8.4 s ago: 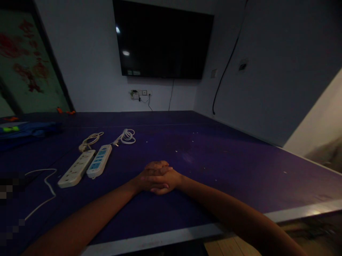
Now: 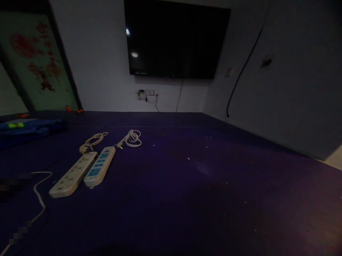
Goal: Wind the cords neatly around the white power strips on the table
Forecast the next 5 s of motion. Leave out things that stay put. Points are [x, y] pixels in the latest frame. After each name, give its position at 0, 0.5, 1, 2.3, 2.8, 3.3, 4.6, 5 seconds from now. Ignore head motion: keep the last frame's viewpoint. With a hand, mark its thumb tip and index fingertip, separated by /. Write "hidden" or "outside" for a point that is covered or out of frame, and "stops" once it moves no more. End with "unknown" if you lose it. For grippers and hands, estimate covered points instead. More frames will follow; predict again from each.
white power strip with blue sockets and cord: [100, 166] [100, 166] [100, 166] [111, 173] [131, 178] [131, 179] [142, 158] [142, 158]

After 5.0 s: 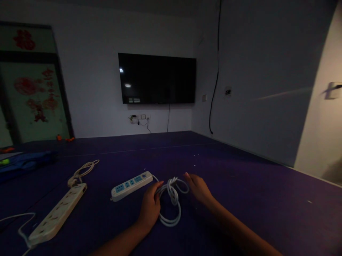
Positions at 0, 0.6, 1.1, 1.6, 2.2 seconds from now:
left hand: [158, 194]/[164, 183] [162, 192]/[162, 181] [164, 194]/[159, 180] [163, 193]/[159, 179] [167, 195]/[161, 181]
right hand: [186, 174]/[185, 185] [182, 178]/[176, 185] [179, 182]/[171, 174] [177, 181]/[170, 176] [177, 182]/[177, 181]

